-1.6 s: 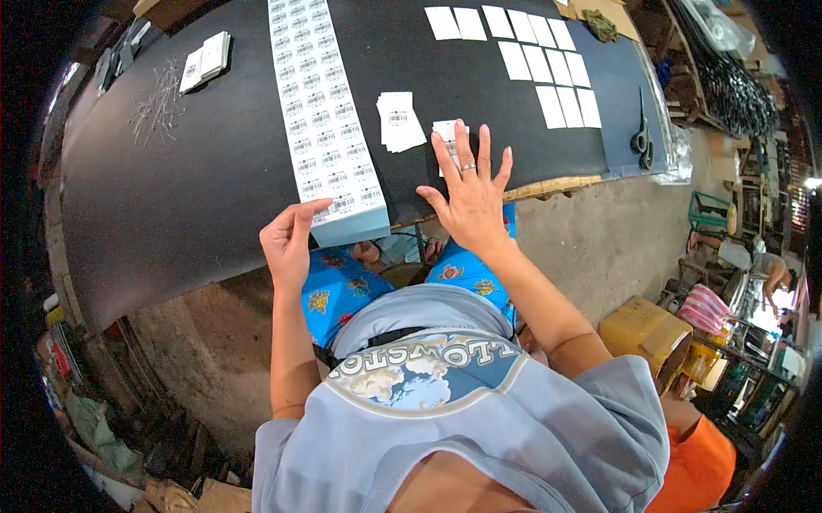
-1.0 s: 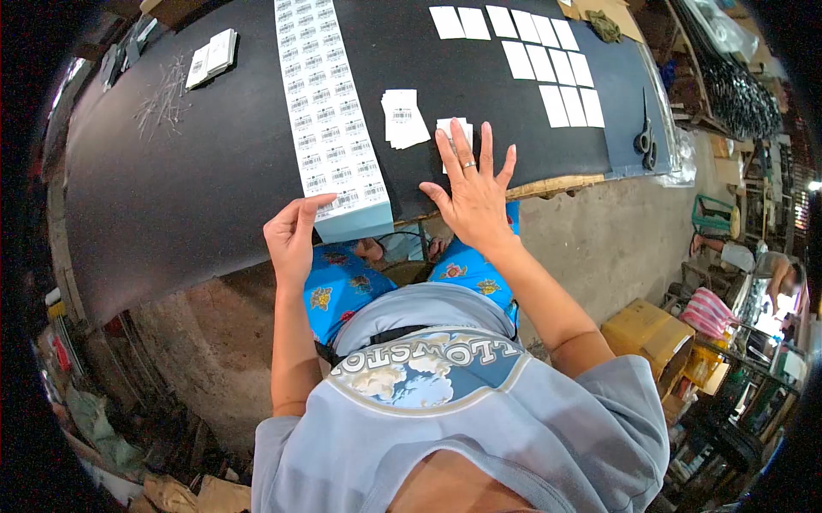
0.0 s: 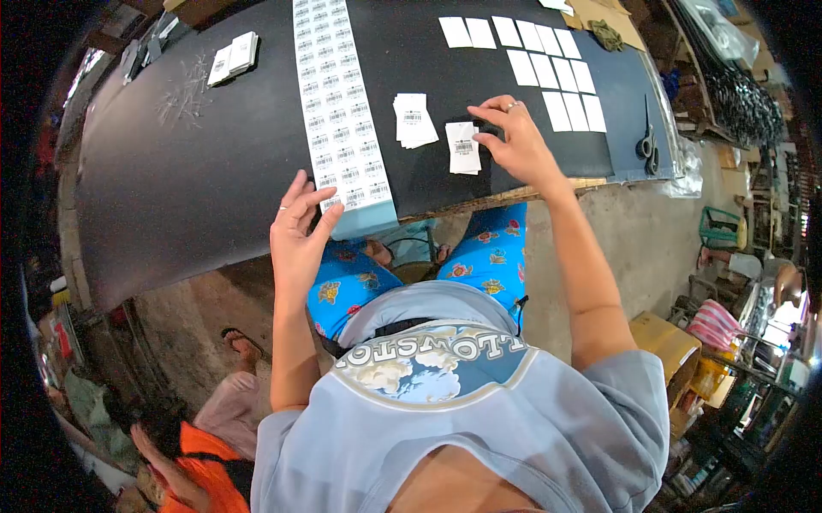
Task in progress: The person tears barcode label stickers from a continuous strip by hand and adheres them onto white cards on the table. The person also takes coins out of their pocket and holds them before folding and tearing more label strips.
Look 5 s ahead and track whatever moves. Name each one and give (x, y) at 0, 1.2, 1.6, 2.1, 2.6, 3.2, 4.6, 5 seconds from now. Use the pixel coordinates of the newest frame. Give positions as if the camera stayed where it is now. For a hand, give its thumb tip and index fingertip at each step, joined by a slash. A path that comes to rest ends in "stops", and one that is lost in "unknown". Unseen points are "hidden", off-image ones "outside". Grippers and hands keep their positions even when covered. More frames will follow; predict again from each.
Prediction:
barcode label strip: (338, 110) (260, 61) stops
stack of labeled white cards: (462, 147) (410, 118) (412, 128) (425, 124) (462, 123) (367, 61) (221, 101) (222, 102)
fanned pile of labeled white cards: (414, 121) (411, 137) (413, 144) hidden hidden hidden hidden hidden
left hand: (335, 204)/(332, 188) (280, 183)/(272, 168) (284, 181)/(276, 167) (334, 159)/(323, 133) (454, 136)/(462, 102) (344, 80)/(349, 59) (228, 93)/(201, 98) (230, 93)/(200, 98)
right hand: (479, 136)/(475, 107) (416, 128)/(401, 84) (412, 135)/(405, 93) (426, 133)/(434, 113) (474, 111)/(475, 99) (565, 157)/(558, 149) (490, 201)/(501, 183) (497, 207)/(504, 186)

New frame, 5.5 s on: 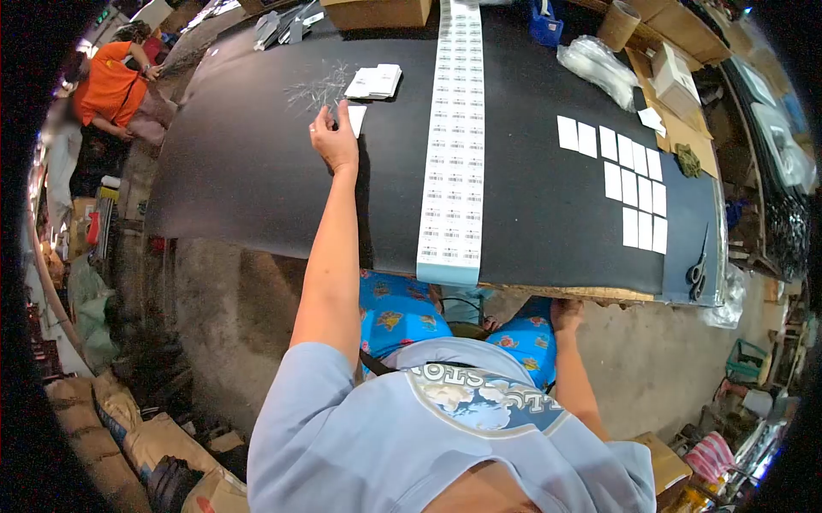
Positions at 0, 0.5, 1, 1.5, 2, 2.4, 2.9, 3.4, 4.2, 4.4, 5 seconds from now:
barcode label strip: (456, 139) (456, 139) (456, 139) (456, 139) (456, 139) (456, 139) (456, 139) (456, 139) (424, 200) (415, 131) (413, 125)
left hand: (344, 102)/(326, 108) (330, 107)/(325, 110) (329, 108)/(325, 110) (328, 107)/(324, 110) (327, 108)/(329, 113) (327, 108)/(328, 113) (331, 108)/(333, 112) (345, 152)/(343, 144) (440, 262)/(431, 209) (439, 259)/(439, 224) (438, 257)/(444, 223)
right hand: (548, 299)/(564, 283) (554, 302)/(566, 290) (541, 313)/(553, 296) (554, 298)/(560, 289) (552, 296)/(560, 287) (539, 315)/(549, 308) (554, 309)/(555, 296) (517, 296)/(524, 268) (472, 256)/(478, 224) (479, 251)/(483, 227) (472, 250)/(473, 231)

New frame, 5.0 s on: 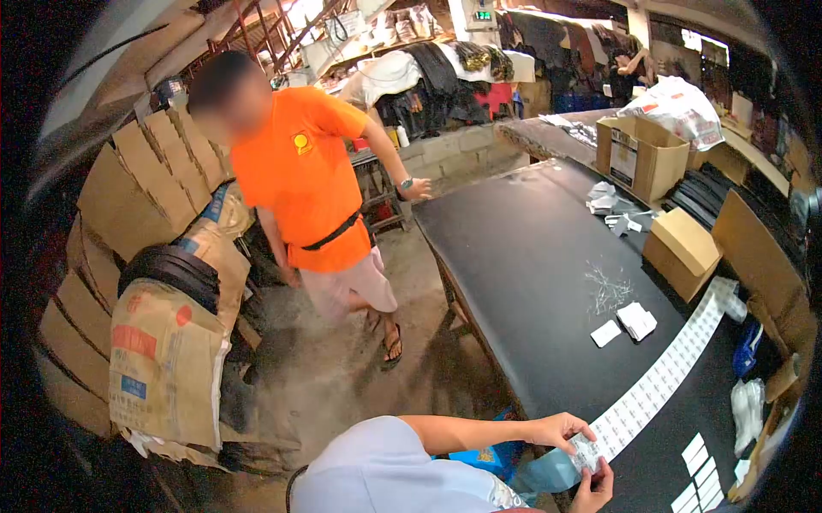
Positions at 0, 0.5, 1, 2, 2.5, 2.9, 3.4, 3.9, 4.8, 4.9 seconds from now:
barcode label strip: (655, 382) (656, 385) (628, 424) (632, 428) (635, 427) (636, 426) (636, 426) (637, 429) (643, 427) (643, 426)
left hand: (573, 455)/(595, 441) (572, 456)/(594, 438) (584, 454)/(606, 435) (594, 456)/(602, 454) (606, 443)/(605, 451) (612, 436)/(608, 441) (592, 443)/(607, 415) (603, 460)/(612, 451) (618, 447)/(621, 443) (620, 447)/(623, 442)
right hand: (591, 469)/(602, 459) (587, 471)/(603, 459) (590, 470)/(612, 455) (601, 469)/(606, 463) (605, 468)/(609, 466) (612, 464)/(613, 462) (615, 463)/(616, 461) (608, 468)/(615, 464) (622, 461)/(624, 459) (623, 461)/(625, 458)

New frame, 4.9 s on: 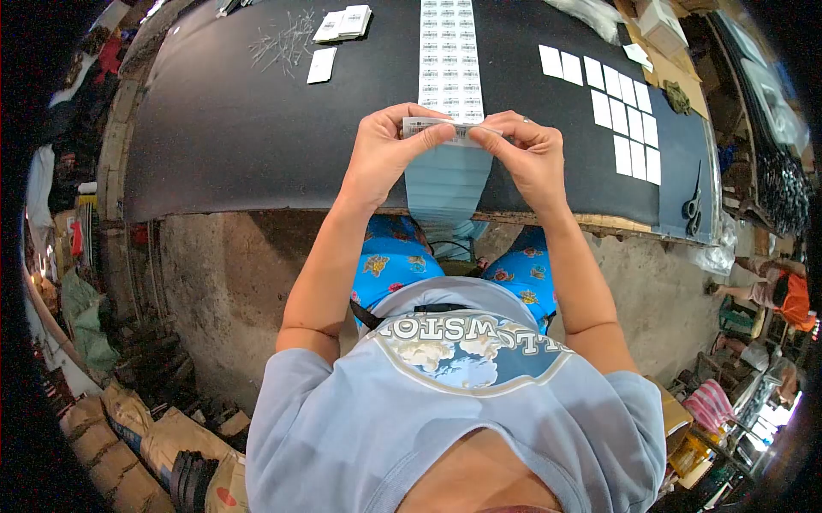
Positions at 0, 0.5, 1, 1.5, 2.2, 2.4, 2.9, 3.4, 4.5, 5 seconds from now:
barcode sticker: hidden hidden hidden hidden hidden hidden (447, 129) (457, 132) stops
left hand: (449, 133)/(447, 124) (451, 126)/(450, 120) (451, 122)/(450, 118) (438, 120)/(443, 120) (448, 135)/(451, 125) (451, 137)/(452, 127) (454, 136)/(451, 113) (466, 143)/(465, 123) (475, 148)/(471, 121) (473, 160)/(466, 119)
right hand: (477, 140)/(474, 135) (463, 140)/(463, 127) (467, 133)/(466, 124) (465, 135)/(465, 127) (472, 137)/(471, 131) (472, 142)/(469, 133) (477, 136)/(474, 130) (500, 135)/(496, 119) (510, 148)/(503, 135) (514, 162)/(502, 148)

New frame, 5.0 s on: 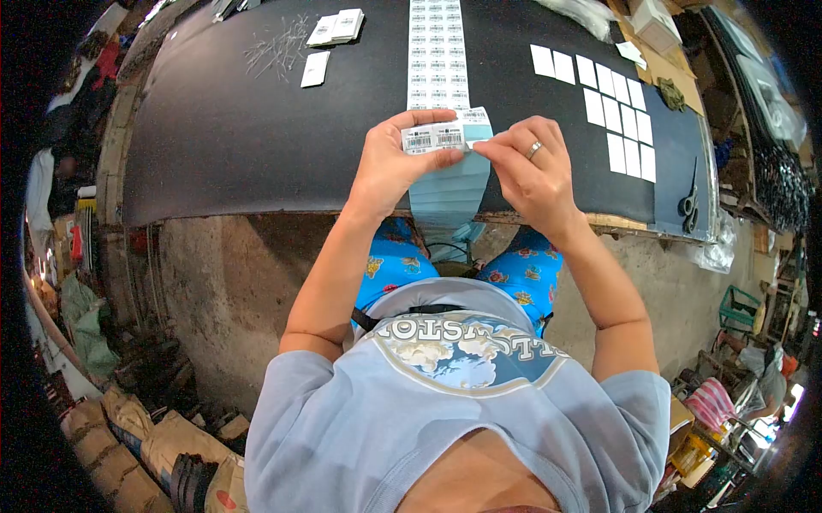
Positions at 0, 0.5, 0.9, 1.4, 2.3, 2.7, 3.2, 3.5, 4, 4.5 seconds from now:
barcode label strip: (438, 90) (455, 84) (463, 69) (466, 67) (450, 94) (450, 97) stops
white card: (615, 153) (615, 153) (615, 153) (618, 154) (544, 157) stops
barcode sticker: (473, 146) (561, 157) (621, 155) (617, 154) (543, 158) stops
barcode sticker: (448, 136) (449, 144) (430, 166) (430, 165) (425, 161) (428, 163) (434, 158) (436, 154) (435, 154) (456, 142)
left hand: (461, 160)/(453, 120) (454, 169)/(450, 127) (442, 182)/(431, 140) (441, 181)/(428, 138) (434, 178)/(421, 139) (437, 178)/(423, 137) (443, 173)/(429, 138) (443, 170)/(432, 138) (441, 167)/(431, 137) (452, 152)/(448, 133)
right hand: (501, 161)/(488, 147) (578, 159)/(577, 151) (626, 154)/(623, 147) (620, 154)/(618, 148) (547, 156)/(547, 147) (550, 157)/(551, 133) (544, 195)/(535, 153) (543, 199)/(532, 158) (557, 174)/(553, 132) (488, 146)/(482, 118)

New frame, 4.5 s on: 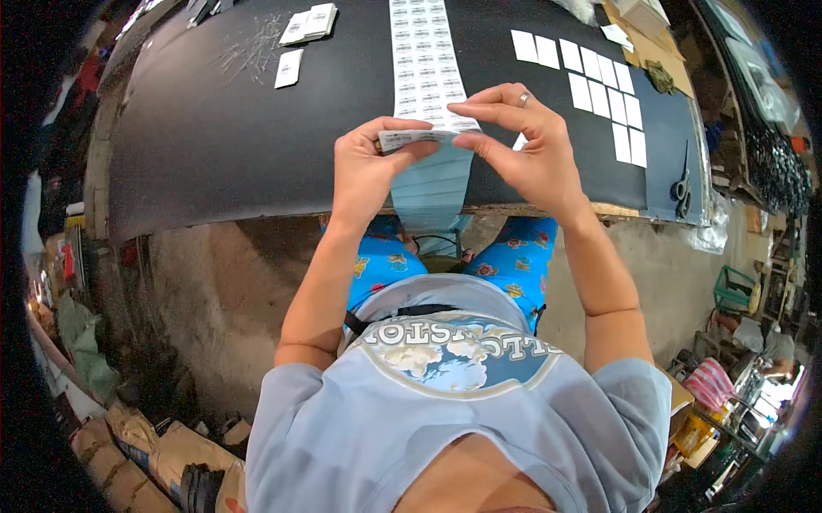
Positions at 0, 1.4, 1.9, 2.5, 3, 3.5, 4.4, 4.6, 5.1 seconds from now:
barcode label strip: (428, 92) (420, 85) (409, 84) (420, 78) (442, 54) (440, 54) (432, 76) (431, 80) (422, 86)
white card: (622, 142) (622, 142) (622, 142) (622, 142) (622, 142) (624, 145) (583, 142) (532, 144) (528, 143)
barcode sticker: (434, 136) (434, 136) (432, 144) (519, 145) (630, 146) (625, 144) (585, 140) (534, 144) (530, 142)
left hand: (430, 147)/(425, 127) (426, 129)/(436, 121) (420, 127)/(431, 121) (409, 128)/(417, 123) (399, 153)/(406, 147) (390, 153)/(396, 147) (395, 151)/(400, 142) (400, 155)/(405, 143) (398, 160)/(401, 144)
right hand: (468, 139)/(459, 110) (461, 145)/(449, 134) (464, 159)/(446, 143) (541, 147)/(537, 135) (633, 146)/(630, 140) (627, 141)/(625, 135) (589, 135)/(587, 130) (540, 139)/(540, 132) (532, 142)/(536, 126)

